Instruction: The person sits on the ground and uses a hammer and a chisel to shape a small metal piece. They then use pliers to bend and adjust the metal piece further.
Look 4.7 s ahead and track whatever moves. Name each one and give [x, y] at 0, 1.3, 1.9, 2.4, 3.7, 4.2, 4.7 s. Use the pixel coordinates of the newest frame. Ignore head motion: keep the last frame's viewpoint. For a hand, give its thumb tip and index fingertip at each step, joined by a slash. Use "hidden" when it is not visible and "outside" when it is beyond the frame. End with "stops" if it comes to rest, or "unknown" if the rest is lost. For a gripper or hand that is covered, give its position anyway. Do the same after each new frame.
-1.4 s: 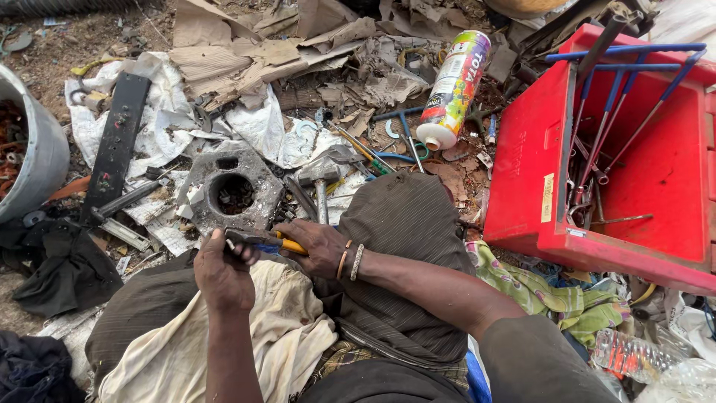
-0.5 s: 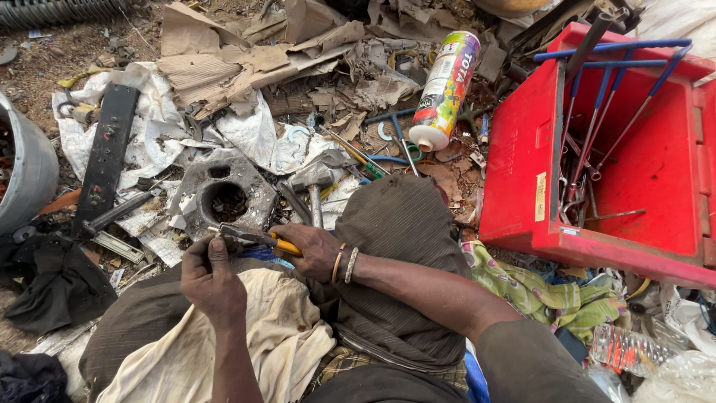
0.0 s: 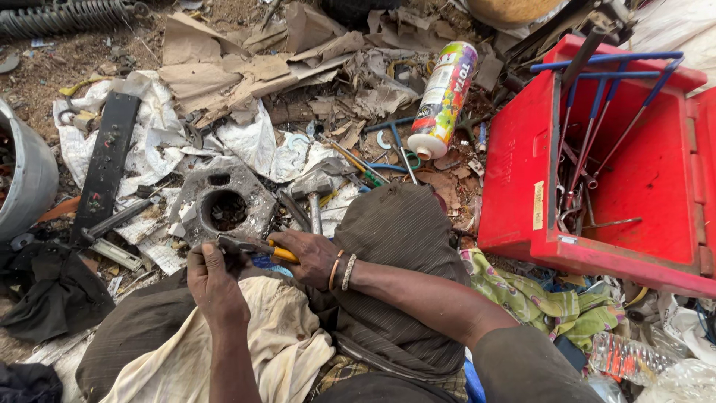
yellow-handled pliers: [266, 250] [373, 172] [339, 181] [314, 232] [290, 239] stops
small dark metal piece: [225, 246] [232, 232] [216, 240] [266, 235] [277, 246] [273, 248] [262, 247]
left hand: [206, 247]/[221, 248] [217, 227]/[220, 230] [208, 242]/[209, 236] [272, 236]/[275, 236] [278, 249]/[273, 239] [264, 239]/[268, 251] [250, 241]/[259, 250]
right hand: [271, 260]/[269, 238] [383, 156]/[375, 158] [333, 183]/[328, 173] [296, 229]/[301, 228] [286, 239]/[284, 244] [278, 245]/[277, 246] [294, 229]/[283, 233]

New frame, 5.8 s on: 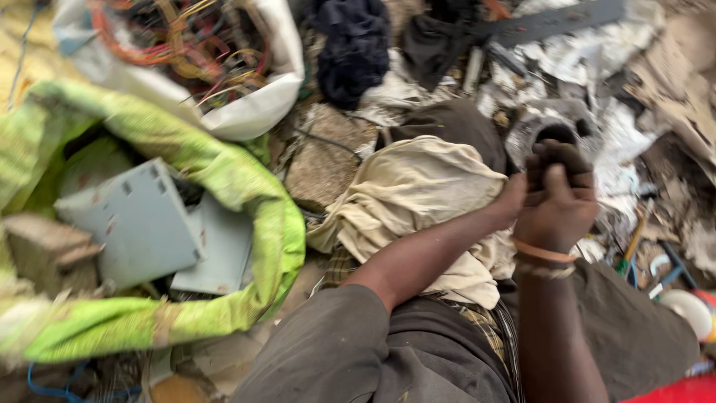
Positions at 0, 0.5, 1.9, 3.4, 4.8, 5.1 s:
left hand: [554, 178]/[556, 184] [552, 175]/[569, 180] [576, 203]/[578, 194] [561, 190]/[579, 163] [594, 247]/[578, 242] [615, 242]/[612, 232]
right hand: [549, 161]/[552, 147] [657, 229]/[661, 221] [626, 228]/[586, 208] [635, 187]/[637, 175] [598, 249]/[587, 243] [604, 250]/[591, 242]

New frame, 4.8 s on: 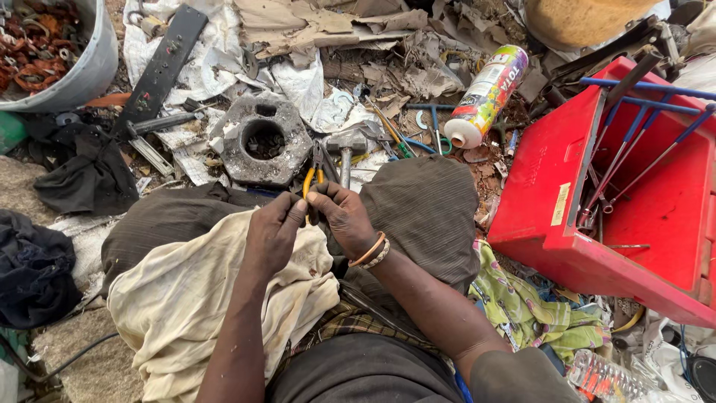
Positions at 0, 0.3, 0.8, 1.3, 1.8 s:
hammer with steel pipe handle: [346, 170] [346, 170] [342, 197] [350, 183] [353, 184]
small dark metal piece: [305, 198] [303, 198] [247, 172] [265, 146] hidden
left hand: [304, 203]/[298, 207] [297, 195]/[291, 189] [250, 166]/[253, 159] [264, 150]/[265, 145] [271, 125]/[268, 121]
right hand: [313, 196]/[308, 198] [315, 192]/[305, 197] [327, 189]/[341, 164] [334, 177]/[339, 177] [339, 179]/[343, 178]

